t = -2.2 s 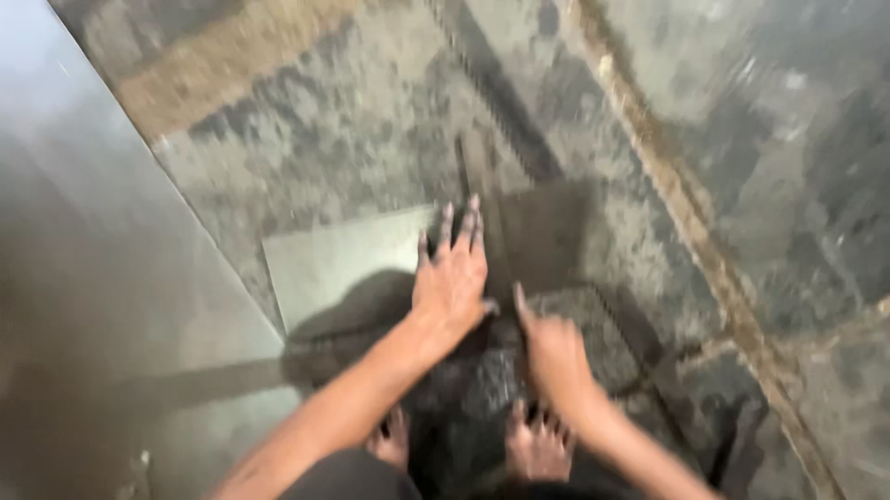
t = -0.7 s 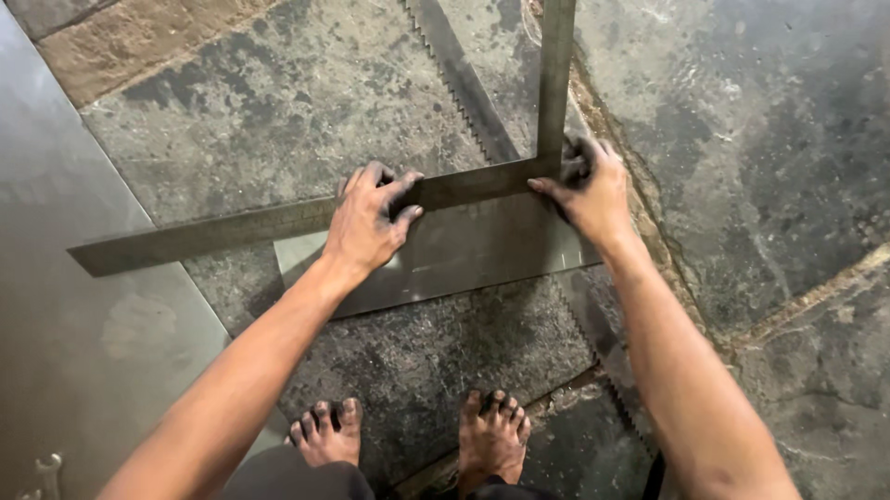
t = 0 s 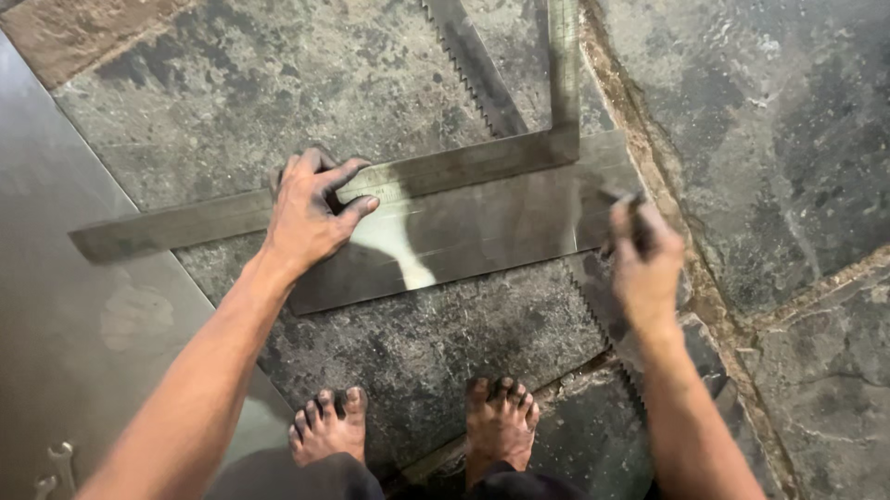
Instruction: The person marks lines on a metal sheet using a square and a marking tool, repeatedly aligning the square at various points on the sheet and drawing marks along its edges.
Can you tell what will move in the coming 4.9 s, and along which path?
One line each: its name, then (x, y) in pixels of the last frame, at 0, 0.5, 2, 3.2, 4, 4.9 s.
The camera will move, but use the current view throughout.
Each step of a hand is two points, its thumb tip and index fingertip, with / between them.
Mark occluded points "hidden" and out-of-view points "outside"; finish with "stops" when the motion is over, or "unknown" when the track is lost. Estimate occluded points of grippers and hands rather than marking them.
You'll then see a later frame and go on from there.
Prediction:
L-shaped steel square: (452, 169) (438, 175) (449, 180) (454, 240) (454, 229) (451, 232)
thin marking tool: (622, 203) (472, 222) hidden hidden (476, 250) (456, 256)
left hand: (372, 209)/(359, 168) (372, 211)/(362, 169) (379, 213)/(369, 173) (394, 272)/(382, 234) stops
right hand: (619, 207)/(604, 195) (475, 229)/(479, 207) (450, 339)/(450, 319) (453, 359)/(454, 347) (476, 261)/(476, 244) (458, 264)/(464, 252)

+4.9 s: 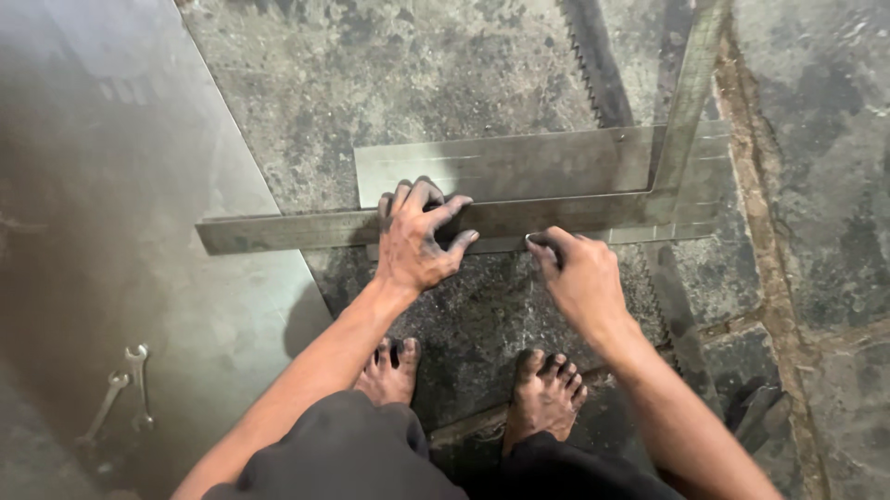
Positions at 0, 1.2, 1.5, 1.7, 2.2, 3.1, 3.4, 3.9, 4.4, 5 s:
L-shaped steel square: (535, 215) (393, 268) (391, 272) (390, 273) (428, 290) (375, 284) (411, 278) (400, 290) (398, 295) (402, 302)
left hand: (471, 241)/(466, 205) (327, 293)/(302, 257) (331, 298)/(303, 262) (333, 296)/(308, 258) (358, 259)/(362, 226) (504, 264)/(495, 151) (393, 302)/(368, 247) (334, 315)/(316, 279) (339, 318)/(317, 280) (344, 324)/(318, 288)
right hand: (533, 248)/(540, 237) (476, 281)/(485, 240) (476, 285)/(480, 243) (474, 285)/(480, 243) (513, 285)/(504, 249) (542, 311)/(527, 259) (476, 306)/(477, 255) (477, 306)/(482, 266) (474, 308)/(481, 267) (475, 316)/(483, 275)

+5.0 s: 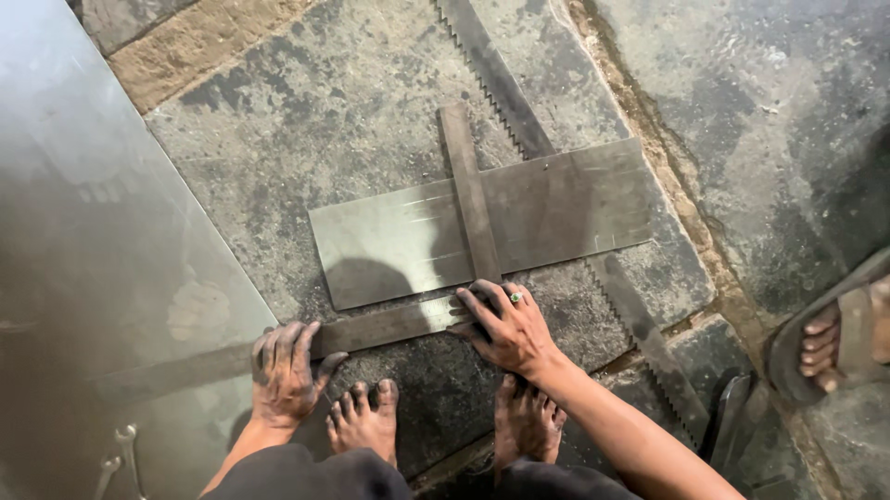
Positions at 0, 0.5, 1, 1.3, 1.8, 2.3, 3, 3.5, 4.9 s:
L-shaped steel square: (392, 325) (389, 326) (378, 328) (362, 328) (417, 313) (362, 245) (462, 195) (457, 199) (459, 191)
thin marking tool: hidden hidden hidden hidden (549, 299) (563, 279) (585, 246) (572, 263) hidden
small rectangular metal sheet: (484, 222) (484, 222) (484, 222) (484, 222) (484, 222) (514, 238) (522, 215) stops
left hand: (341, 354)/(313, 322) (345, 358)/(312, 324) (485, 285)/(479, 202) (491, 295)/(471, 214) (452, 283)/(431, 228) (329, 282)/(312, 245) (441, 218)/(432, 182) (437, 219)/(430, 185) (435, 214)/(428, 178)
right hand: (462, 329)/(462, 288) (466, 328)/(463, 288) (511, 282)/(510, 235) (499, 214)/(491, 176) (542, 299)/(537, 296) (518, 253)/(584, 196) (585, 255)/(582, 237) (571, 276)/(567, 259) (484, 282)/(494, 268)

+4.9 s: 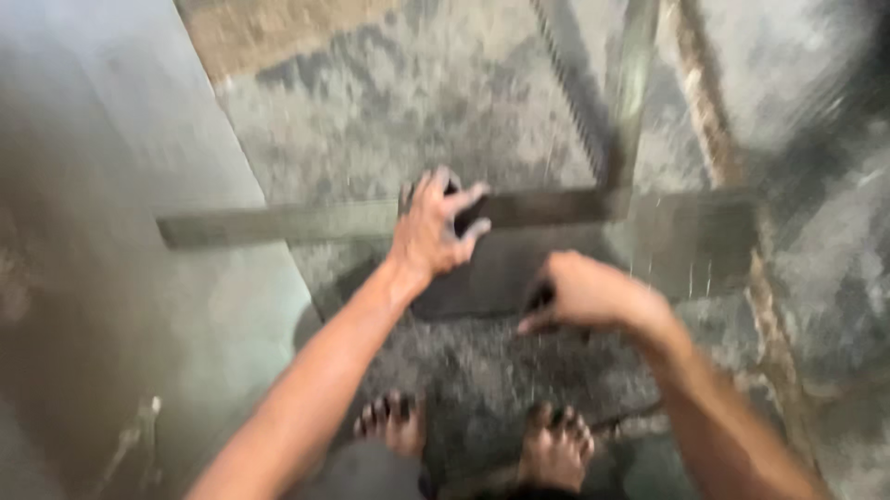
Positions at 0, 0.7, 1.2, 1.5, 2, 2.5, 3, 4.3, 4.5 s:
L-shaped steel square: (515, 210) (510, 209) (512, 234) (520, 264) (520, 267) (513, 259) (515, 257) (520, 240) (514, 264)
thin marking tool: hidden (509, 234) hidden hidden hidden (532, 283) (529, 279) hidden hidden
left hand: (485, 229)/(485, 189) (485, 229)/(484, 192) (489, 252)/(487, 213) (496, 283)/(494, 248) (493, 285)/(493, 250) (491, 278)/(489, 245) (490, 275)/(489, 241) (492, 260)/(488, 225) (493, 276)/(484, 237)
right hand: (523, 308)/(534, 294) (512, 245)/(512, 225) (490, 432)/(489, 413) (493, 423)/(492, 405) (506, 403)/(504, 391) (534, 294)/(533, 278) (530, 288)/(529, 275) (509, 362)/(515, 343) (541, 296)/(572, 244)

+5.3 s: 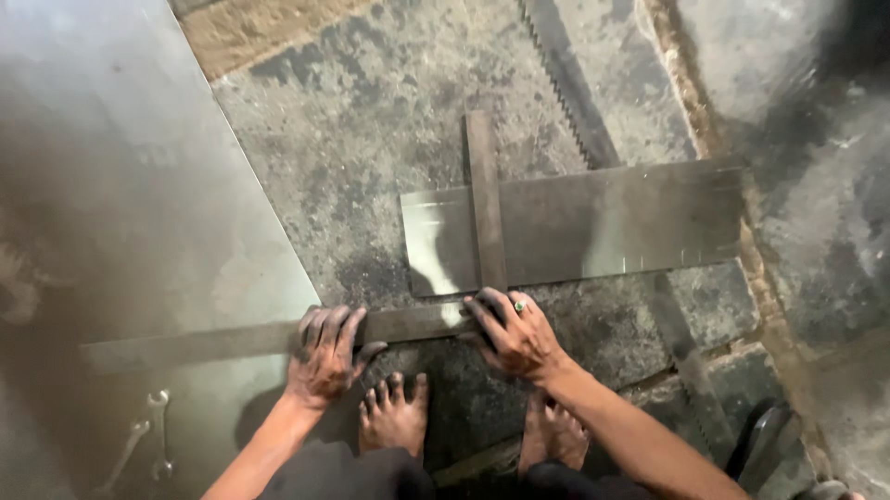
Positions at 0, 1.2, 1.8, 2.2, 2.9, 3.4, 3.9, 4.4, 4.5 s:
L-shaped steel square: (406, 324) (417, 332) (374, 321) (406, 325) (409, 325) (409, 327) (405, 334) (387, 333) (386, 336)
left hand: (380, 347)/(360, 313) (445, 330)/(432, 276) (481, 290)/(475, 206) (467, 300)/(446, 244) (369, 346)/(348, 312) (369, 350)/(349, 314) (378, 362)/(347, 312) (486, 294)/(490, 210) (483, 293)/(494, 213)
right hand: (472, 339)/(471, 301) (522, 323)/(523, 291) (502, 246)/(499, 198) (501, 324)/(482, 293) (467, 336)/(474, 297) (467, 341)/(474, 301) (479, 348)/(484, 302) (511, 307)/(521, 263) (512, 251)/(515, 206)

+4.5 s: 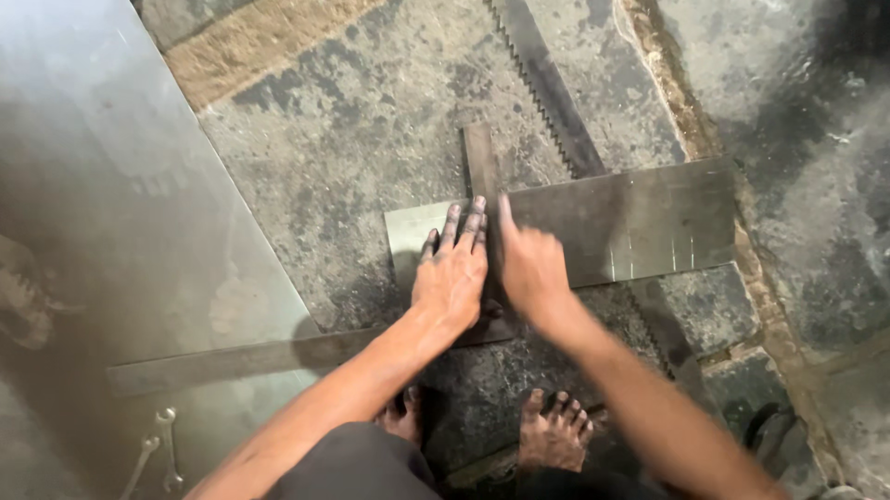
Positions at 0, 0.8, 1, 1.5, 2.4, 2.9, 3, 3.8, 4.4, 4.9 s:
L-shaped steel square: (375, 342) (387, 341) (436, 260) (495, 231) (500, 228) (500, 226) (501, 224) (417, 334) (422, 322) (419, 325)
thin marking tool: hidden (523, 340) (509, 357) (532, 353) (547, 257) (538, 247) (536, 243) hidden hidden hidden
left hand: (476, 291)/(483, 207) (331, 363)/(323, 342) (398, 293)/(381, 253) (465, 253)/(460, 216) (465, 253)/(461, 214) (468, 251)/(462, 214) (466, 247)/(461, 211) (388, 363)/(381, 324) (379, 345)/(356, 312) (377, 346)/(355, 315)
right hand: (508, 244)/(509, 196) (527, 331)/(509, 323) (506, 347)/(492, 339) (529, 358)/(517, 339) (546, 268)/(550, 253) (538, 253)/(538, 240) (533, 250)/(536, 237) (483, 349)/(480, 309) (486, 339)/(489, 297) (486, 337)/(487, 295)

